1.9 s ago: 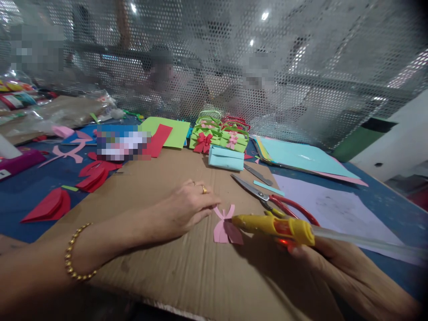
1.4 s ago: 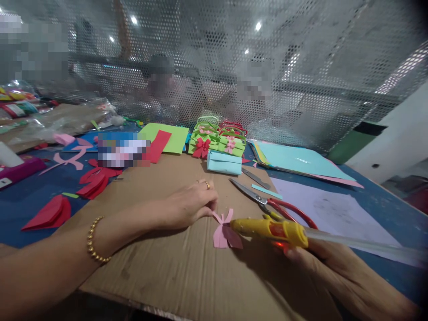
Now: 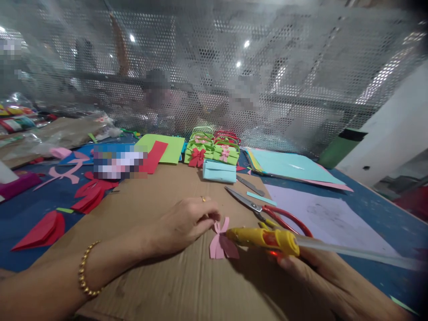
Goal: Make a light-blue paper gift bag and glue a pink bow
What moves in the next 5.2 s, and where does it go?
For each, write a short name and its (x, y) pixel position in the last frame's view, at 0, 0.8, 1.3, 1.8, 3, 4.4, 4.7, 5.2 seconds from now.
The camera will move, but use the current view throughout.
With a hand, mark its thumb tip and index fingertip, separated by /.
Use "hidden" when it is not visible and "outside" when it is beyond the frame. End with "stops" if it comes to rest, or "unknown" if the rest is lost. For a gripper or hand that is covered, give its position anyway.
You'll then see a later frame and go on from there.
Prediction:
left hand: (212, 219)/(218, 226) (214, 221)/(220, 211) (210, 216)/(212, 216) (215, 219)/(214, 220) (215, 225)/(219, 231) (215, 226)/(216, 232) (216, 227)/(219, 231) (208, 235)/(214, 250)
right hand: (274, 258)/(255, 238) (274, 260)/(256, 240) (274, 260)/(255, 238) (272, 261)/(254, 240) (274, 261)/(256, 246) (276, 258)/(256, 239) (273, 262)/(258, 253) (272, 260)/(255, 246)

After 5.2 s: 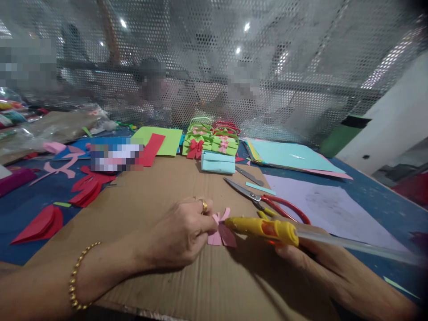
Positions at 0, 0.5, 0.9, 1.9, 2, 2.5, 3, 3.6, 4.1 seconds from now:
yellow hot glue gun: (267, 229) (272, 227) (268, 230) (268, 232) (269, 232) (268, 233) (275, 230) (277, 230) (270, 231)
right hand: (271, 246)/(254, 234) (275, 245)/(255, 229) (270, 245)/(257, 245) (274, 246)/(276, 258) (275, 245)/(277, 257) (271, 246)/(272, 258) (280, 249)/(274, 256) (281, 246)/(275, 254) (274, 246)/(267, 253)

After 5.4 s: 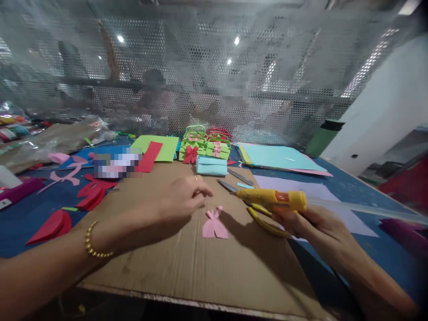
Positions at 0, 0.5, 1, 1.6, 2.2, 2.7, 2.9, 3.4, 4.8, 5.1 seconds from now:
yellow hot glue gun: (278, 198) (292, 190) (292, 189) (293, 189) (290, 189) (287, 188) (287, 188) (269, 209) (248, 224) (247, 223)
left hand: (202, 199)/(211, 202) (217, 216)/(211, 219) (212, 208)/(213, 211) (213, 211)/(215, 213) (213, 211)/(214, 211) (211, 210)/(211, 211) (210, 208)/(213, 205) (212, 209)/(217, 209) stops
right hand: (281, 213)/(276, 224) (297, 203)/(284, 215) (298, 202)/(282, 212) (296, 202)/(294, 223) unknown

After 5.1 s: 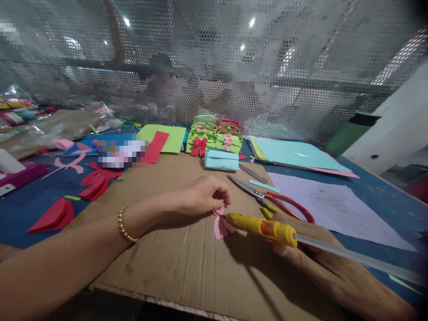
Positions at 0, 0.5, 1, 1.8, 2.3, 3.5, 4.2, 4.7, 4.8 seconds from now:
left hand: (220, 208)/(228, 210) (220, 209)/(227, 211) (221, 209)/(228, 212) (221, 210)/(232, 210) (220, 206)/(229, 200) (214, 210)/(223, 217) stops
right hand: (271, 243)/(271, 254) (270, 243)/(269, 252) (273, 242)/(274, 255) (267, 244)/(264, 248) (269, 243)/(270, 254) (268, 245)/(254, 239) (276, 246)/(277, 255) (269, 246)/(269, 253) (269, 245)/(267, 251)

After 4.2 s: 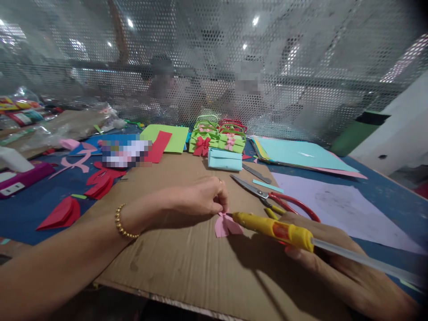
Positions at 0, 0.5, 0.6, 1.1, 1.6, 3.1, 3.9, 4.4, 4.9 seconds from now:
yellow hot glue gun: (279, 231) (272, 230) (271, 230) stops
left hand: (217, 210)/(226, 217) (218, 210)/(227, 217) (218, 210)/(227, 217) (219, 206)/(227, 214) (219, 205)/(226, 213) (219, 213)/(230, 205) (216, 216)/(222, 213) (216, 223)/(219, 223) (219, 217)/(223, 225)
right hand: (281, 248)/(282, 257) (274, 247)/(274, 254) (274, 246)/(271, 252) (275, 244)/(271, 250) (275, 240)/(281, 254) (277, 237)/(281, 254) (276, 239)/(278, 254) (278, 242)/(270, 245) (275, 241)/(262, 237)

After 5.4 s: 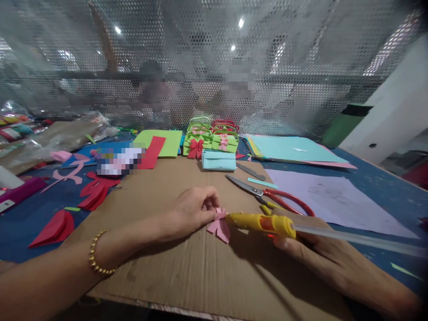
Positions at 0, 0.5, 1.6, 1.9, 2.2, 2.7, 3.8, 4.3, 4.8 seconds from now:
pink paper bow: (219, 225) (219, 225) (219, 227) (218, 227) (217, 224) (219, 225) (226, 229) (225, 233) (221, 224)
left hand: (224, 214)/(219, 213) (214, 215)/(221, 218) (212, 214)/(221, 221) (213, 213)/(220, 219) (208, 204)/(218, 204) (211, 215)/(216, 213) (226, 229)/(229, 233) (220, 228)/(225, 239) (217, 223)/(220, 234)

